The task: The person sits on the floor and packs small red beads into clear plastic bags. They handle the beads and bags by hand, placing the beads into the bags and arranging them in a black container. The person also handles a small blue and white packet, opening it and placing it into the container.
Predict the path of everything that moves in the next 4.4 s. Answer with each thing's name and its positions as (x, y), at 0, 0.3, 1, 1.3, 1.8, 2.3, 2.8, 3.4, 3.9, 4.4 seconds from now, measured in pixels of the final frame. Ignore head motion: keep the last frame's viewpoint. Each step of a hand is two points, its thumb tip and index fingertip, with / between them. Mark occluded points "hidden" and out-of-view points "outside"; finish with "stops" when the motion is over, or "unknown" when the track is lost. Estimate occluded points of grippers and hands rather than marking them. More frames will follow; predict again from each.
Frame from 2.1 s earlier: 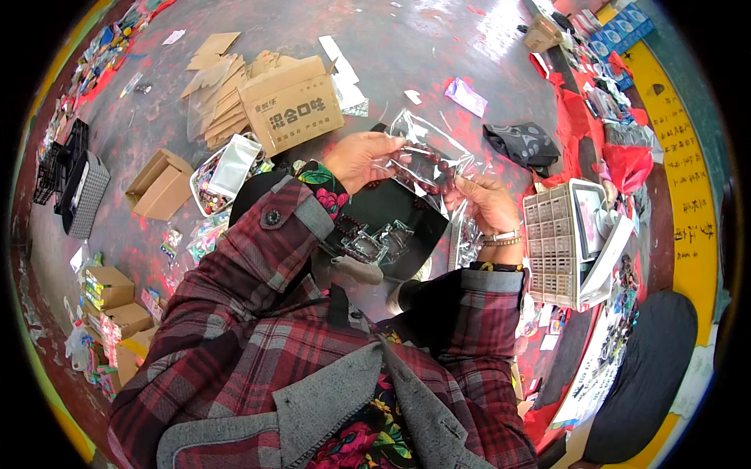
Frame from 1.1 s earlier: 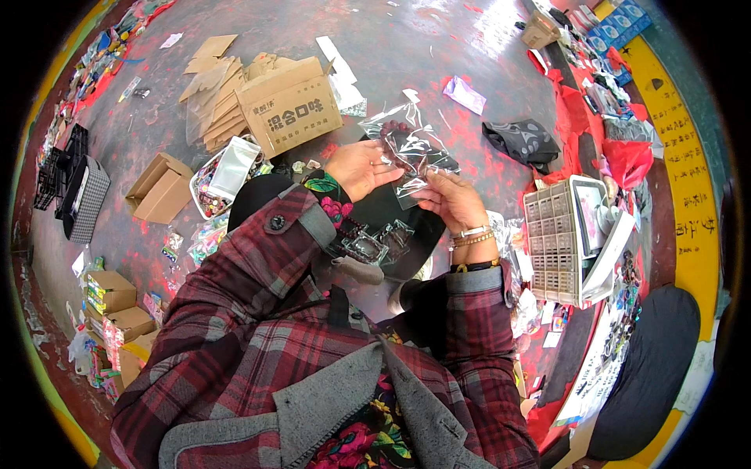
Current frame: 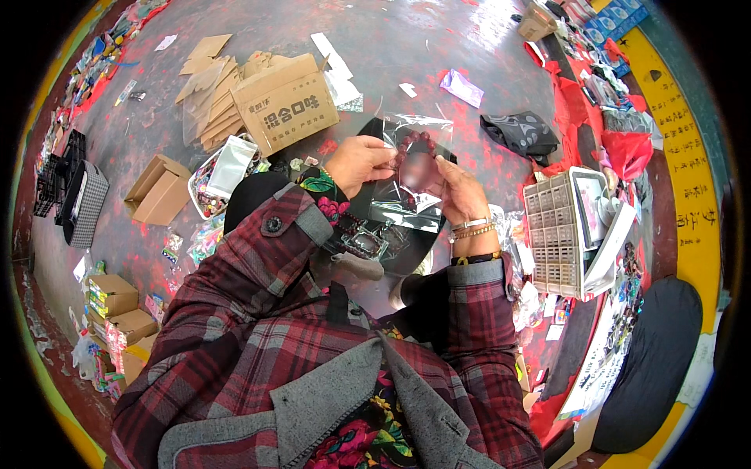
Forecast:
clear plastic bag with red bead bracelet: (413, 170) (414, 171) (422, 162) (429, 158) (420, 150) (402, 141) (405, 152) (413, 163) (421, 178) (418, 189)
left hand: (394, 150)/(395, 155) (399, 151)/(397, 156) (406, 155)/(408, 161) (408, 160)/(411, 164) (414, 153)/(421, 162) (392, 132)/(404, 133) (401, 137)/(417, 139) (407, 149)/(423, 153) (418, 164)/(428, 166) (420, 178)/(428, 181)
right hand: (441, 157)/(426, 159) (442, 156)/(427, 157) (453, 150)/(436, 147) (454, 150)/(439, 147) (448, 157)/(437, 150) (429, 164)/(422, 165) (433, 163)/(431, 164) (446, 155)/(441, 155) (455, 150)/(444, 147) (462, 150)/(452, 150)

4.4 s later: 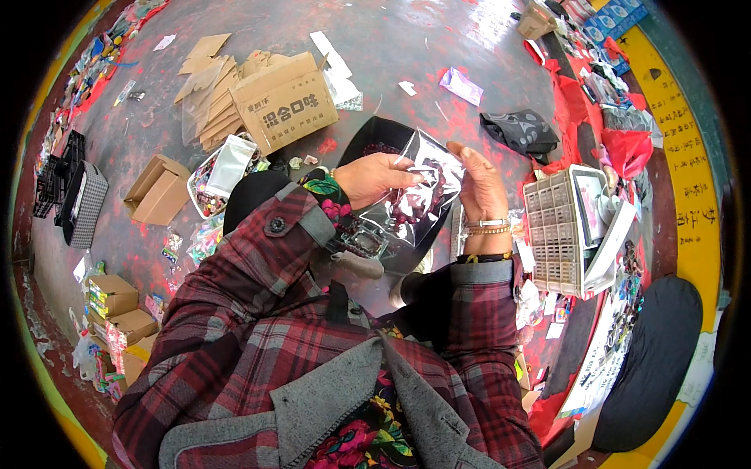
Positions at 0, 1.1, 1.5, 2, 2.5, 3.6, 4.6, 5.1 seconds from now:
clear plastic bag with red bead bracelet: (417, 188) (413, 153) (500, 175) (505, 274) (497, 236) hidden hidden hidden
left hand: (418, 176)/(427, 179) (396, 132)/(416, 134) (399, 136)/(415, 139) (396, 147)/(409, 154) (410, 152)/(419, 160) (181, 107)/(187, 111) (187, 123)/(197, 123) (297, 123)/(314, 135)
right hand: (461, 148)/(451, 148) (430, 167)/(420, 166) (517, 190)/(510, 188) (513, 278)/(509, 280) (496, 242)/(490, 245) (410, 227)/(409, 220) (410, 187)/(419, 191) (372, 257)/(384, 252)

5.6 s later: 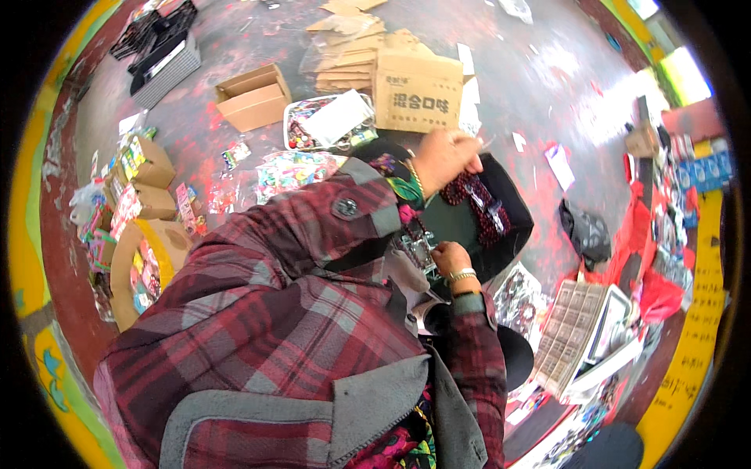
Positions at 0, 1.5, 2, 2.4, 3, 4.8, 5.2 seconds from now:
red bead bracelet: hidden hidden (440, 224) (434, 233) (447, 200) (480, 200) (480, 241)
small gray-purple cloth: (406, 273) (406, 273) (406, 273) (406, 273) (406, 273) (511, 236) (513, 225)
left hand: (479, 142)/(478, 161) (339, 164)/(351, 152) (343, 165)/(351, 152) (343, 162)/(354, 151) (380, 176)/(395, 165) (496, 190)/(493, 199) (501, 242)/(497, 247)
right hand: (434, 251)/(436, 253) (432, 216)/(441, 209) (438, 229)/(437, 228) (433, 237)/(431, 238) (452, 195)/(445, 197) (529, 240)/(521, 228) (498, 231)/(507, 206)

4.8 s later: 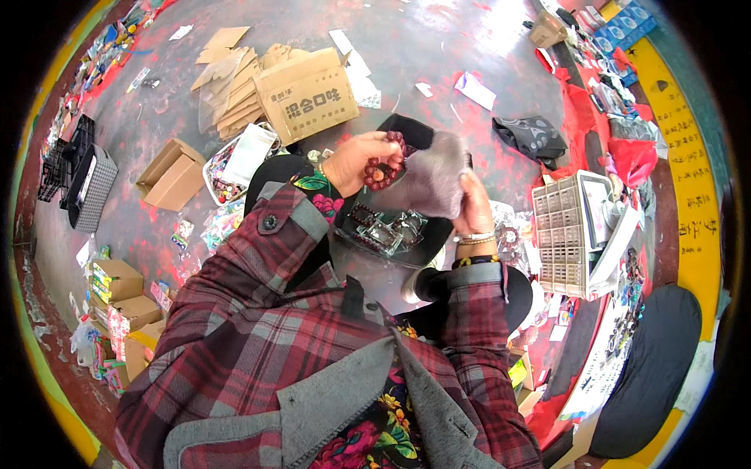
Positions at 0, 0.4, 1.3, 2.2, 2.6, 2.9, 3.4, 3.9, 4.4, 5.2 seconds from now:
red bead bracelet: (385, 162) (403, 199) (424, 190) (422, 190) (413, 189) (420, 188) (416, 190) (414, 180) (416, 186) (415, 175)
small gray-purple cloth: (432, 178) (421, 168) (448, 162) (453, 188) (441, 181) (444, 196) (446, 184) (443, 193) (442, 195) (435, 200)
left hand: (394, 144)/(398, 154) (424, 189)/(426, 195) (429, 155)/(434, 181) (424, 162)/(427, 183) (421, 160)/(425, 180) (420, 157)/(429, 178) (422, 157)/(428, 182) (414, 147)/(428, 167) (417, 153)/(425, 177) (407, 140)/(417, 162)
right hand: (457, 172)/(444, 165) (413, 181)/(411, 153) (446, 154)/(443, 168) (458, 155)/(445, 155) (435, 164)/(429, 160) (451, 155)/(438, 158) (443, 162)/(433, 169) (451, 161)/(437, 149) stops

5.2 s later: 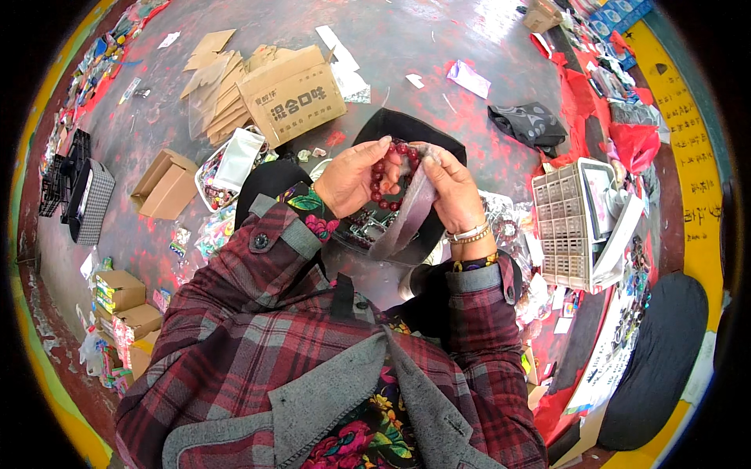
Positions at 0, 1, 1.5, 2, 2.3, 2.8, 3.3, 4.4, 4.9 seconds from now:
red bead bracelet: (394, 176) (394, 199) (391, 182) (394, 174) (395, 170) hidden hidden (390, 191) (389, 174)
small gray-purple cloth: (412, 204) (421, 193) (470, 185) (388, 204) (393, 201) (398, 200) (403, 196) stops
left hand: (383, 140)/(396, 163) (401, 162)/(405, 188) (389, 152)/(399, 173) (393, 165)/(408, 161) (394, 155)/(408, 159) (401, 164)/(411, 171) (402, 176)/(408, 167) (405, 180)/(404, 176) (394, 154)/(399, 152)
right hand: (430, 154)/(415, 149) (424, 161)/(414, 162) (504, 147)/(491, 145) (420, 166)/(430, 144) (419, 167)/(419, 156) (425, 163)/(418, 166) (419, 165)/(414, 163) (419, 168)/(412, 162) (419, 168)/(414, 155)

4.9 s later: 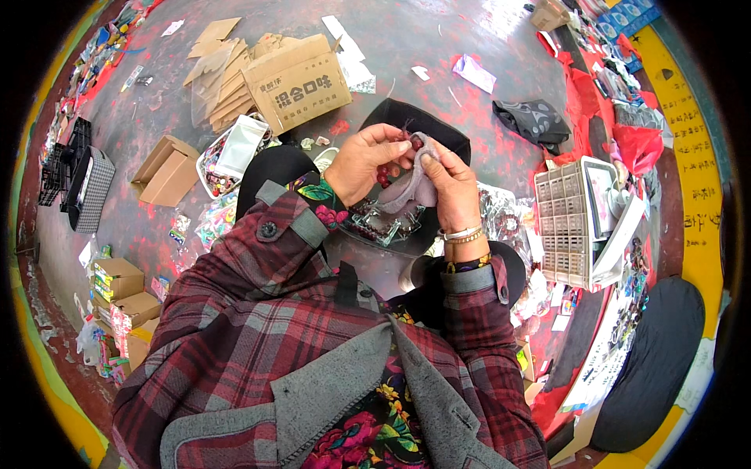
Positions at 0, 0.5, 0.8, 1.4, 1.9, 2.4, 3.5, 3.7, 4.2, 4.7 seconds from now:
left hand: (402, 142)/(407, 140) (401, 143)/(403, 141) (406, 149)/(410, 147) (402, 149)/(411, 144) (402, 148)/(412, 143) (396, 141)/(407, 134) (402, 149)/(411, 150) stops

